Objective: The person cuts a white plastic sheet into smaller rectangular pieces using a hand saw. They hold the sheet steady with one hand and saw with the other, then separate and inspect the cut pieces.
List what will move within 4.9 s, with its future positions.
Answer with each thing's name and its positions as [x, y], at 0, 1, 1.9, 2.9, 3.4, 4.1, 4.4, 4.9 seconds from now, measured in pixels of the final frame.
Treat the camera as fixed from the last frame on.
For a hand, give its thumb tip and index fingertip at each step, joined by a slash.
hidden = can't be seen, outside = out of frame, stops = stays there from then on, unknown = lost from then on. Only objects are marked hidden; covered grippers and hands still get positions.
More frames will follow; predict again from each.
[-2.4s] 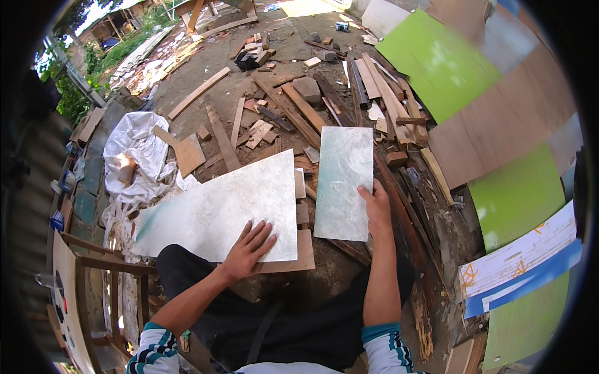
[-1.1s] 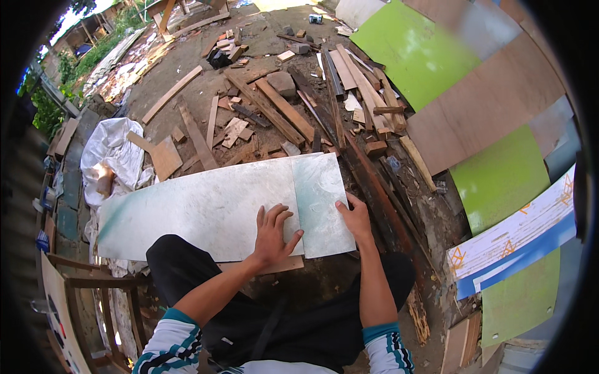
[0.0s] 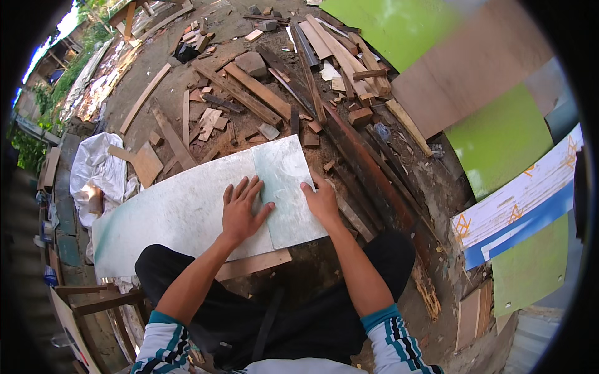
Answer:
small white-green rectangular sheet: [289, 191] [294, 191] [295, 189] [301, 183] stops
hand saw with wooden handle: hidden hidden hidden hidden [377, 278] [387, 261] [391, 246] [353, 176]
left hand: [272, 206]/[262, 183] [277, 216]/[265, 181] [283, 220]/[268, 180] [291, 212]/[277, 177] [292, 209]/[281, 178] [286, 204]/[278, 175] [282, 200]/[275, 172] [264, 182]/[259, 169]
right hand: [305, 184]/[312, 169] [321, 199]/[315, 179] [318, 196]/[321, 179] [327, 190]/[328, 171] [387, 210]/[390, 216] [353, 285]/[370, 287] [371, 262]/[382, 265] [378, 230]/[390, 202]

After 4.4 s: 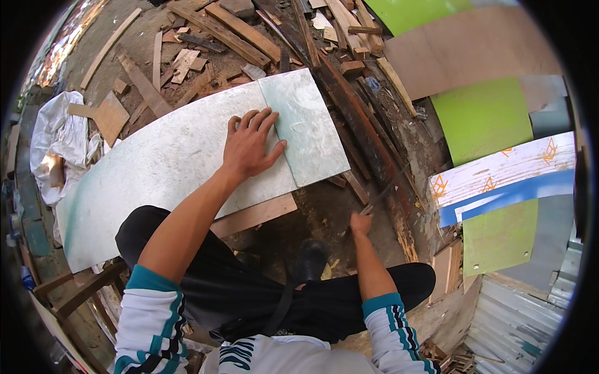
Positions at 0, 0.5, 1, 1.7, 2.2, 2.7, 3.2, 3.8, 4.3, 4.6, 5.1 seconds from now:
hand saw with wooden handle: [379, 197] [393, 122] [302, 138] [297, 140] [293, 142] [305, 148] [303, 150] [308, 142] [309, 137] stops
left hand: [281, 143]/[274, 113] [259, 123]/[253, 109] [261, 106]/[254, 96] [255, 89]/[245, 85] [246, 86]/[238, 85] [248, 81]/[239, 82] [254, 80]/[245, 81] stops
right hand: [356, 212]/[365, 216] [389, 179]/[398, 153] [324, 206]/[329, 180] [309, 205]/[313, 177] [294, 213]/[302, 178] [309, 213]/[315, 184] [314, 214]/[319, 186] [310, 209]/[318, 180] [310, 199]/[315, 171] [308, 195]/[313, 168] [310, 191]/[315, 164]

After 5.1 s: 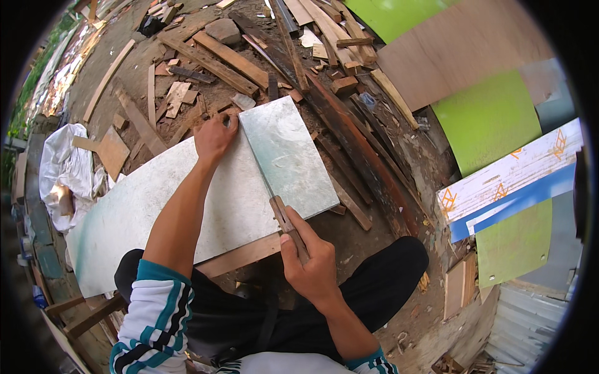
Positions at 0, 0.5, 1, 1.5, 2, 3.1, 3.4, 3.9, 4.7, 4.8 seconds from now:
small white-green rectangular sheet: [288, 156] [288, 156] [288, 156] [288, 156] [288, 156] [287, 153] [290, 146] [364, 152] [356, 200] [356, 200]
hand saw with wooden handle: [269, 187] [265, 176] [267, 183] [254, 165] [268, 187] [350, 166] [348, 165] [410, 189] [350, 213] [348, 216]
left hand: [234, 115]/[225, 118] [236, 115]/[226, 118] [235, 115]/[224, 118] [233, 113]/[222, 118] [238, 115]/[229, 117] [238, 139]/[233, 132] [239, 161]/[233, 139] [242, 163]/[234, 144] [253, 171]/[223, 129] [253, 171]/[222, 129]
right hand: [285, 237]/[290, 207] [280, 222]/[283, 194] [280, 223]/[284, 194] [264, 200]/[266, 175] [282, 228]/[285, 201] [319, 185]/[339, 177] [328, 178]/[339, 175] [394, 180]/[397, 186] [318, 250]/[325, 252] [309, 251]/[318, 252]

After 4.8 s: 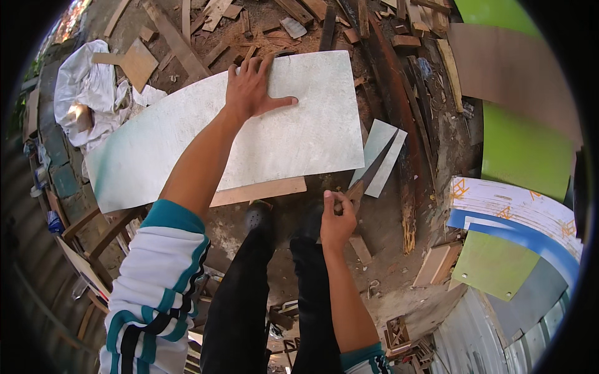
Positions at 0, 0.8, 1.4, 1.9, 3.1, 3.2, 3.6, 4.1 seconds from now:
long white plastic sheet: [232, 131] [228, 138] stops
hand saw with wooden handle: [369, 175] [364, 163] [369, 174] [377, 170] [322, 140] [319, 140] [317, 144] [310, 130]
left hand: [293, 106]/[269, 58] [299, 115]/[266, 66] [299, 98]/[271, 65] [285, 83]/[270, 66] [286, 86]/[271, 69] [285, 82]/[271, 68] [291, 71]/[281, 69] [290, 72]/[281, 69]
right hand: [326, 194]/[333, 195] [308, 182]/[312, 191] [325, 177]/[327, 188] [372, 230]/[392, 210] [330, 204]/[342, 174] [327, 204]/[340, 172] [322, 207]/[338, 177] [318, 190]/[334, 160]

